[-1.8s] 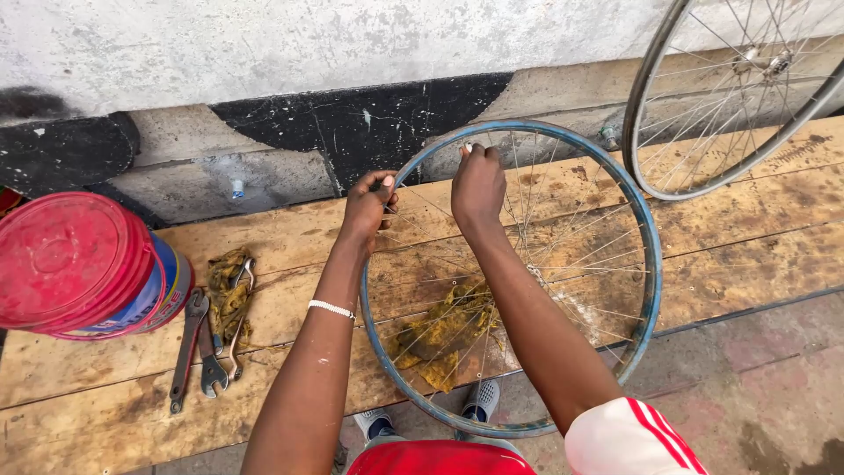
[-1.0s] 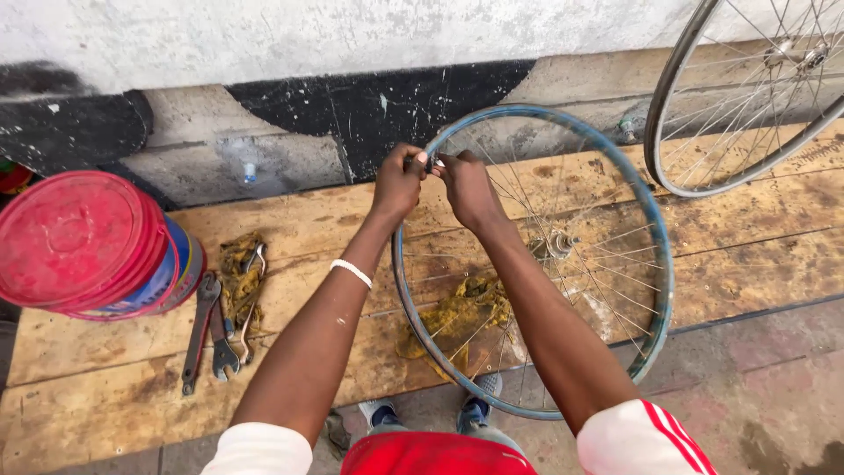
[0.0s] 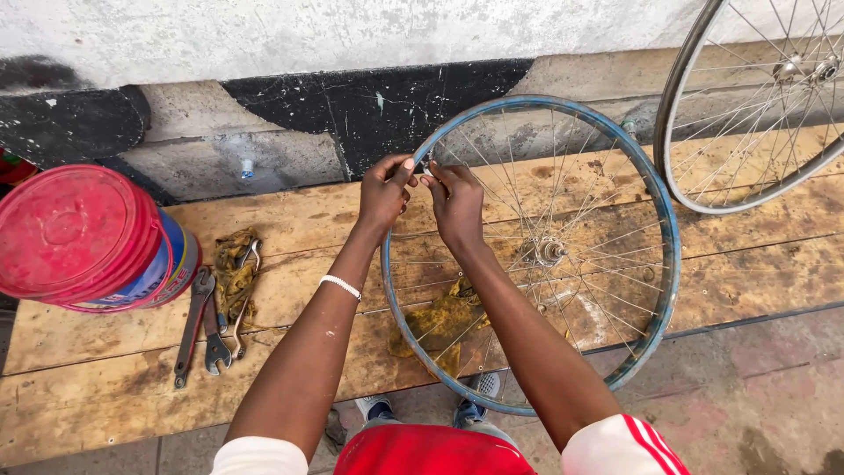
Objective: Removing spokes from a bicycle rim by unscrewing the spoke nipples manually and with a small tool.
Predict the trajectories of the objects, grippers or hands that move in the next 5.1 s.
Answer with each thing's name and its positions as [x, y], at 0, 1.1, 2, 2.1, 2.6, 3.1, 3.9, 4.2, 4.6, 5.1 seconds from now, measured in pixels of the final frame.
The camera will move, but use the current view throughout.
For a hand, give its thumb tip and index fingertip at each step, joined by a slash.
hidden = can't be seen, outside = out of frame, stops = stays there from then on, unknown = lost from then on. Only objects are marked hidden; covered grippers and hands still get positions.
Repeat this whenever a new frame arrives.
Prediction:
small round metal spoke wrench: [427, 172] [418, 183] [416, 185] [417, 183] [420, 183] [413, 185] [431, 154] stops
left hand: [408, 163]/[415, 156] [398, 179]/[403, 171] [401, 173]/[405, 173] [400, 173]/[403, 174] [397, 172]/[403, 170] [397, 175]/[400, 172] [425, 142]/[421, 140] stops
right hand: [425, 175]/[429, 162] [422, 187]/[423, 167] [427, 175]/[421, 178] [416, 181]/[417, 182] [413, 185]/[419, 181] [406, 197]/[416, 177] [418, 166]/[432, 144] [432, 162]/[431, 155] [426, 166]/[442, 145] [442, 148]/[436, 163]

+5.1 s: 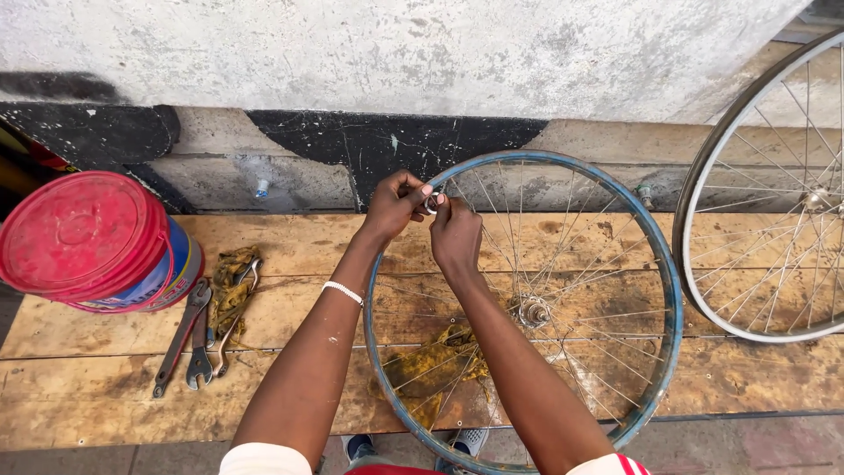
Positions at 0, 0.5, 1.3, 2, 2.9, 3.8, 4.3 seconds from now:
right hand: [443, 199]/[437, 212] [445, 201]/[444, 194] [430, 207]/[439, 204] [426, 216]/[446, 197] [435, 205]/[438, 204] [445, 199]/[438, 204] [436, 196]/[447, 195]

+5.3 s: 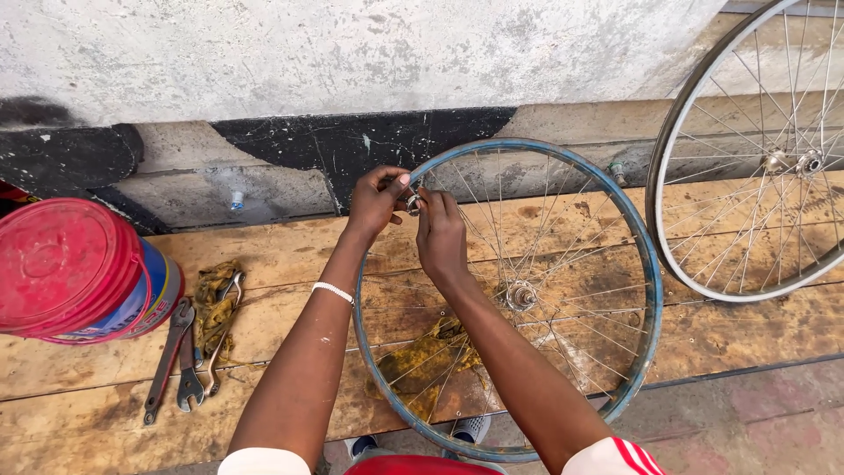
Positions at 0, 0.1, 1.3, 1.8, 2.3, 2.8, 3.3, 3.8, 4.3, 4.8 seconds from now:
small round metal spoke wrench: [414, 202] [420, 195] [438, 183] [436, 184] [434, 181] [427, 184] [426, 188] [430, 188] [426, 197] [419, 196]
left hand: [405, 177]/[409, 174] [405, 178]/[413, 172] [419, 181]/[414, 181] [418, 182]/[413, 179] [416, 183]/[413, 181] [417, 183]/[414, 181] [426, 168]/[418, 175] [422, 174]/[415, 176] [428, 183]/[413, 185] [414, 176]/[412, 182]
right hand: [424, 203]/[420, 191] [433, 187]/[431, 176] [433, 188]/[443, 169] [431, 192]/[443, 173] [430, 191]/[439, 170] [422, 190]/[441, 178] [431, 177]/[436, 203] [430, 192]/[434, 195] [424, 206]/[428, 190] [426, 192]/[423, 206]

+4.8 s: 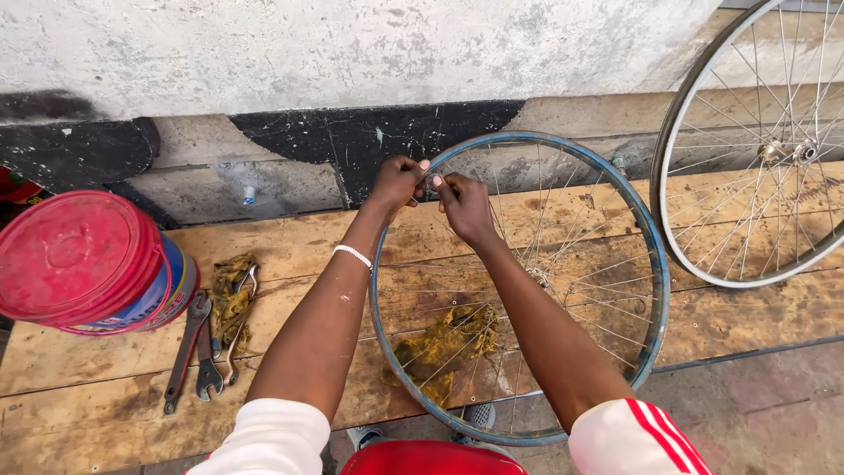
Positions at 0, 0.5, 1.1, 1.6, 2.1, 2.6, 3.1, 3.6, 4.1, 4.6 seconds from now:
right hand: [440, 179]/[437, 193] [436, 182]/[436, 201] [436, 191]/[438, 186] [424, 199]/[437, 196] [438, 179]/[433, 209] [438, 185]/[441, 188] [424, 197]/[435, 187] [436, 184]/[439, 183] [437, 183]/[435, 200] [431, 190]/[433, 203]

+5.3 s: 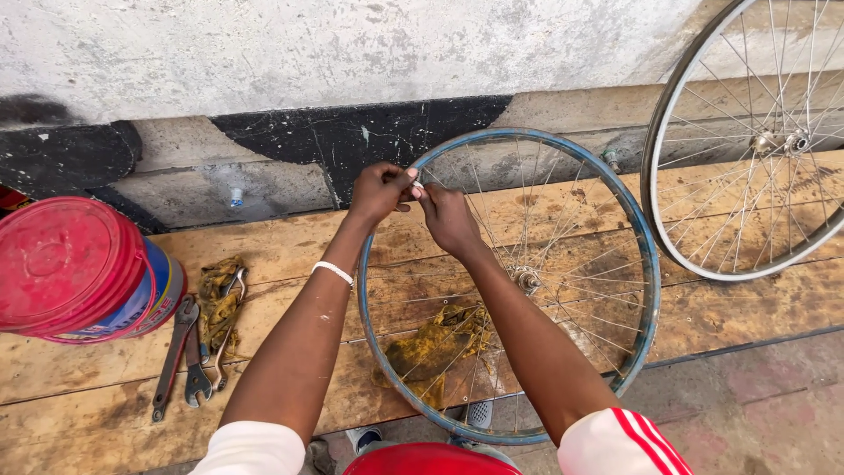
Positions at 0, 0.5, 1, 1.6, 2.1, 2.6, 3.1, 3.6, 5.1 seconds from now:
small round metal spoke wrench: [418, 190] [413, 191] [415, 192] [414, 188] [411, 195] [410, 195] [408, 193] [407, 198] [404, 203]
right hand: [418, 191]/[420, 204] [411, 198]/[419, 188] [418, 186]/[418, 201] [414, 190]/[421, 203] [411, 207]/[423, 204] [414, 192]/[418, 213] [413, 194]/[419, 206] [404, 213]/[415, 197] [411, 193]/[411, 219]

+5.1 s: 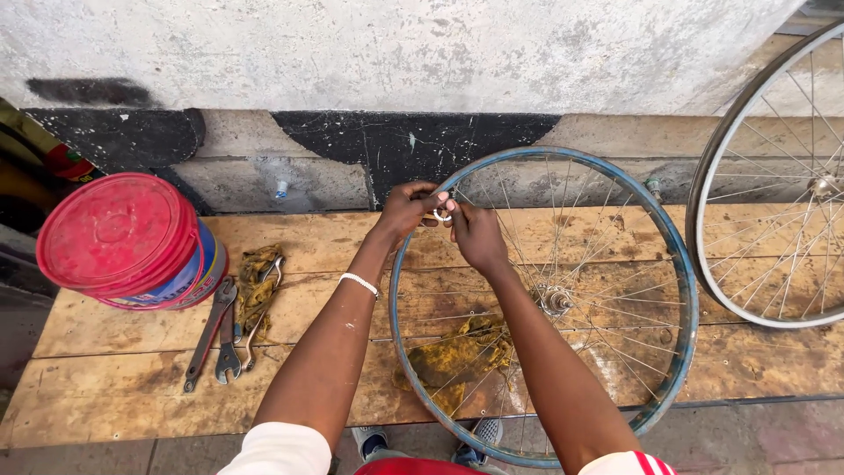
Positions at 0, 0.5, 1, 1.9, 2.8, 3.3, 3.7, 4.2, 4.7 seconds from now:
right hand: [450, 204]/[447, 229] [440, 223]/[447, 207] [437, 222]/[451, 204] [438, 225]/[447, 212] [451, 207]/[441, 229] [447, 215]/[444, 228] [446, 211]/[440, 234] [438, 226]/[447, 214] [447, 209]/[441, 219]

